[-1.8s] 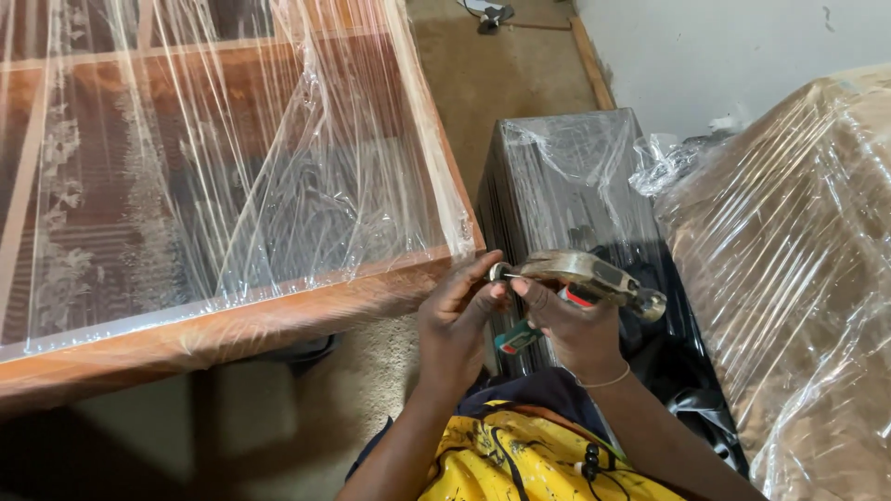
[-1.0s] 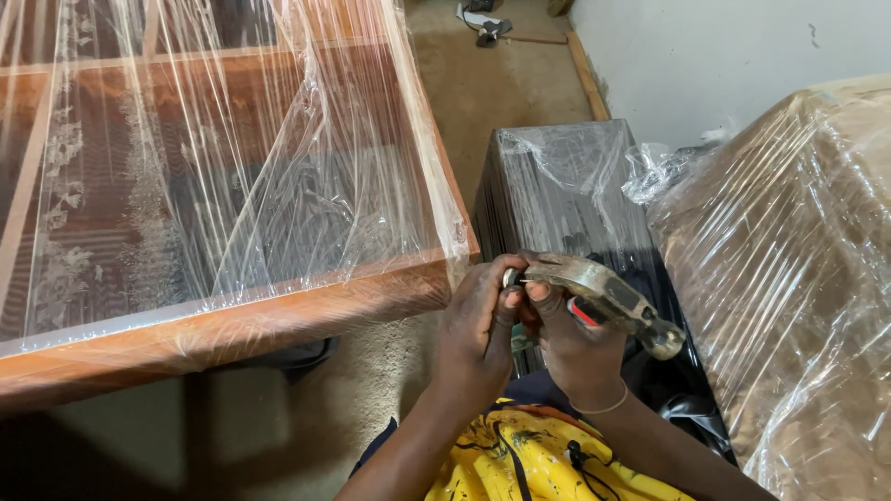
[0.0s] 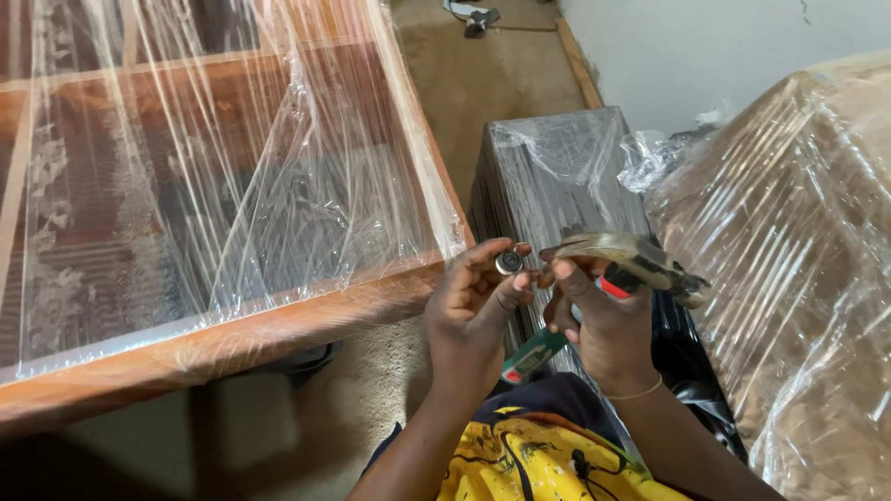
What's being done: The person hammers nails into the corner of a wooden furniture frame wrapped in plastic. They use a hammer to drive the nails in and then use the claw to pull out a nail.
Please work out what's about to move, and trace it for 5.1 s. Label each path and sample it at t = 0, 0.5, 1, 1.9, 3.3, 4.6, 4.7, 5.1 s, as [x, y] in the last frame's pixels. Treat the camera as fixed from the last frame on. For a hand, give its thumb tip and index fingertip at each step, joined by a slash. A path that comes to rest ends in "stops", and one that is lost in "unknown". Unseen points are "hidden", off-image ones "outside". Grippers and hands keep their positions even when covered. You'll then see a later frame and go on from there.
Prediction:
claw hammer with teal and red handle: [604, 289] [714, 398] outside outside [624, 409] [497, 285] [490, 288] [482, 303]
small round metal furniture glide with nail: [508, 262] [653, 297] [773, 386] [656, 487] hidden hidden hidden hidden
left hand: [522, 277]/[507, 244] [649, 301]/[657, 281] [773, 392]/[775, 367] [658, 495]/[657, 483] [521, 345]/[509, 329] [474, 278]/[482, 291] [479, 284]/[481, 298] [452, 323]/[452, 320]
right hand: [562, 263]/[558, 261] [681, 352]/[679, 352] [791, 475]/[784, 474] outside [606, 403]/[590, 386] [470, 266]/[477, 269] [465, 268]/[470, 268] [462, 283]/[469, 284]

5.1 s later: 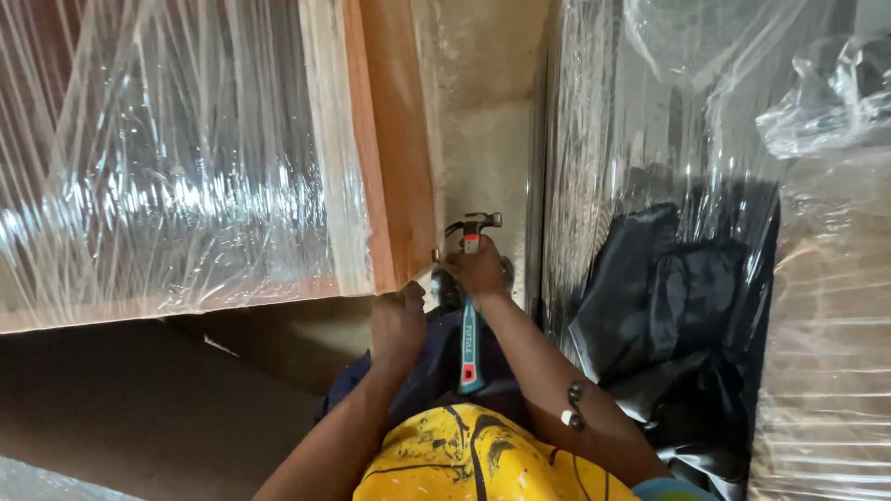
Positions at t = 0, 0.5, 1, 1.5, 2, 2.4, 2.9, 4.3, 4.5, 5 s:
claw hammer with teal and red handle: [471, 278] [490, 271] [481, 268] [490, 251] [491, 248] [483, 255] [489, 241] [499, 267] [500, 262] [491, 259]
left hand: [415, 309]/[416, 307] [428, 269]/[446, 268] [438, 274]/[451, 260] [437, 254]/[450, 251] [434, 256]/[446, 251] [434, 242]/[447, 246] [439, 257]/[450, 255] [433, 254]/[419, 262] [436, 250]/[420, 258] [435, 275]/[434, 261]
right hand: [450, 247]/[461, 247] [475, 214]/[465, 229] [463, 228]/[458, 246] [451, 242]/[444, 228] [454, 246]/[459, 230] [437, 239]/[445, 227] [459, 241]/[458, 219] [461, 239]/[451, 235] [458, 238]/[453, 233] [464, 230]/[456, 224]

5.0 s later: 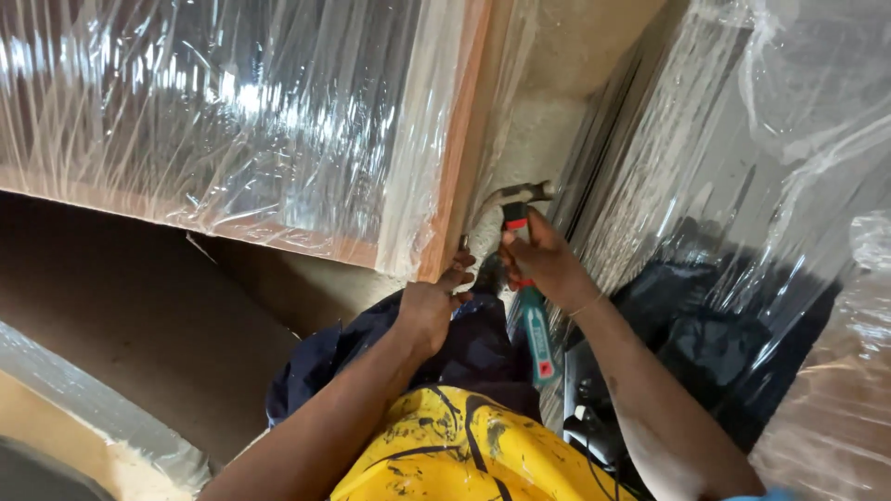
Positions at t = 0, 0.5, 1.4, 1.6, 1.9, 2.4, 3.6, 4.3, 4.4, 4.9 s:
claw hammer with teal and red handle: [525, 273] [525, 256] [545, 325] [570, 257] [560, 220] [574, 215] [532, 204] [541, 205] [521, 205] [548, 216]
left hand: [462, 271]/[464, 255] [463, 255]/[458, 261] [565, 305]/[547, 339] [525, 272]/[522, 321] [473, 282]/[470, 251] [463, 260]/[468, 270] [489, 260]/[505, 266] [512, 299]/[491, 293] [508, 294]/[492, 290] [499, 262]/[500, 265]
right hand: [507, 233]/[499, 224] [498, 240]/[520, 238] [524, 242]/[532, 222] [544, 275]/[558, 237] [554, 210]/[534, 240] [534, 199]/[541, 227] [499, 209]/[509, 234] [506, 210]/[513, 234] [495, 213]/[501, 234] [507, 216]/[516, 230]

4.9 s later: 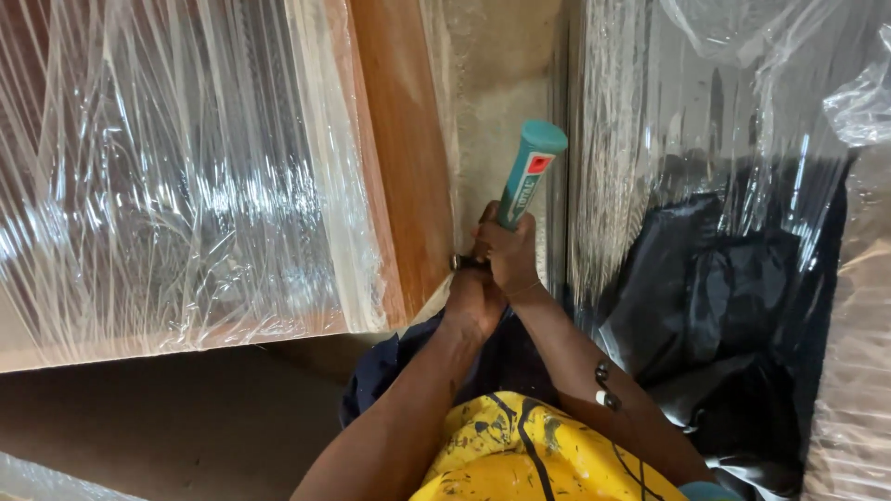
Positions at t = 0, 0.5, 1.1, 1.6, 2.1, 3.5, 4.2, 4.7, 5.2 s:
claw hammer with teal and red handle: [512, 213] [533, 215] [543, 219] [539, 210] [543, 218] [518, 216] [546, 225] [481, 211] [552, 229]
left hand: [497, 266]/[500, 269] [493, 268]/[496, 262] [501, 304]/[491, 299] [497, 286]/[496, 284] [491, 296]/[493, 299] [497, 277]/[501, 262] [472, 288]/[475, 299] [491, 267]/[484, 280] [485, 292]/[468, 292]
right hand: [474, 228]/[486, 238] [487, 231]/[504, 239] [501, 236]/[517, 239] [498, 227]/[512, 237] [497, 233]/[512, 239] [478, 227]/[491, 240] [504, 234]/[520, 248] [472, 227]/[478, 241] [509, 241]/[525, 251]

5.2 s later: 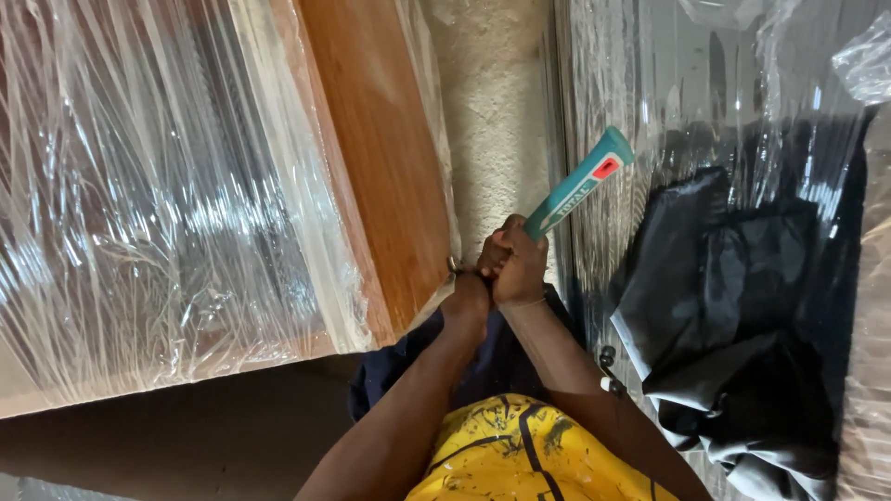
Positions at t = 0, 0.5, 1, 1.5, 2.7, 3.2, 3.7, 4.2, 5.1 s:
claw hammer with teal and red handle: [540, 223] [479, 202] [537, 239] [546, 314] [500, 281] [497, 275] [501, 274] [494, 285] [511, 265]
left hand: [486, 289]/[469, 290] [460, 274]/[473, 278] [452, 273]/[464, 256] [461, 278]/[465, 261] [448, 280]/[458, 273] [448, 273]/[458, 266] [452, 272]/[443, 269] [453, 275]/[455, 273] [439, 284]/[439, 275]
right hand: [496, 238]/[514, 248] [456, 224]/[466, 238] [488, 237]/[509, 227] [535, 276]/[505, 273] [471, 270]/[467, 245] [467, 268]/[460, 228] [468, 267]/[454, 253] [458, 266]/[463, 266] [470, 264]/[480, 270]

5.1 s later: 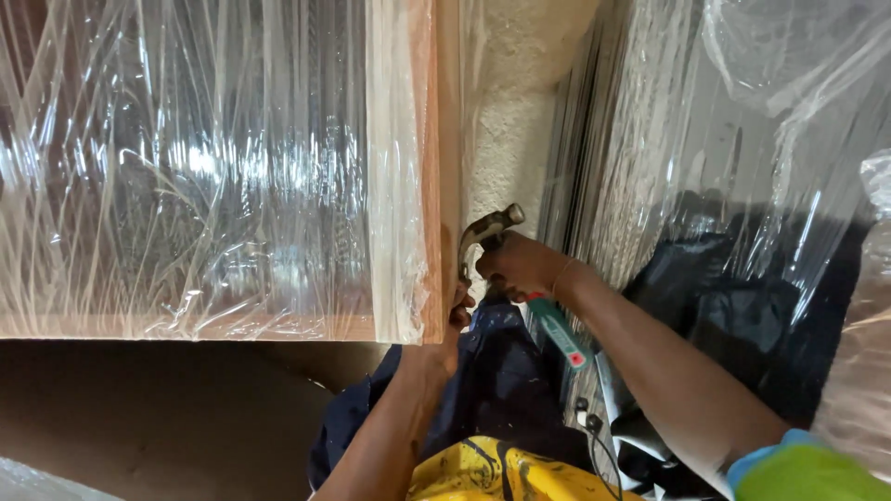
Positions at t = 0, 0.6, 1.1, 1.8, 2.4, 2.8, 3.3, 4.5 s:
left hand: [456, 289]/[455, 279] [468, 281]/[461, 282] [470, 287]/[462, 283] [465, 267]/[470, 275] [467, 278]/[465, 280] [531, 297]/[529, 277] [536, 261]/[534, 257] [529, 284]/[526, 279]
right hand: [484, 275]/[493, 283] [477, 277]/[490, 283] [479, 271]/[489, 277] [478, 262]/[487, 268] [476, 273]/[482, 278] [475, 272]/[491, 284] [499, 242]/[508, 216] [537, 181]/[500, 193]

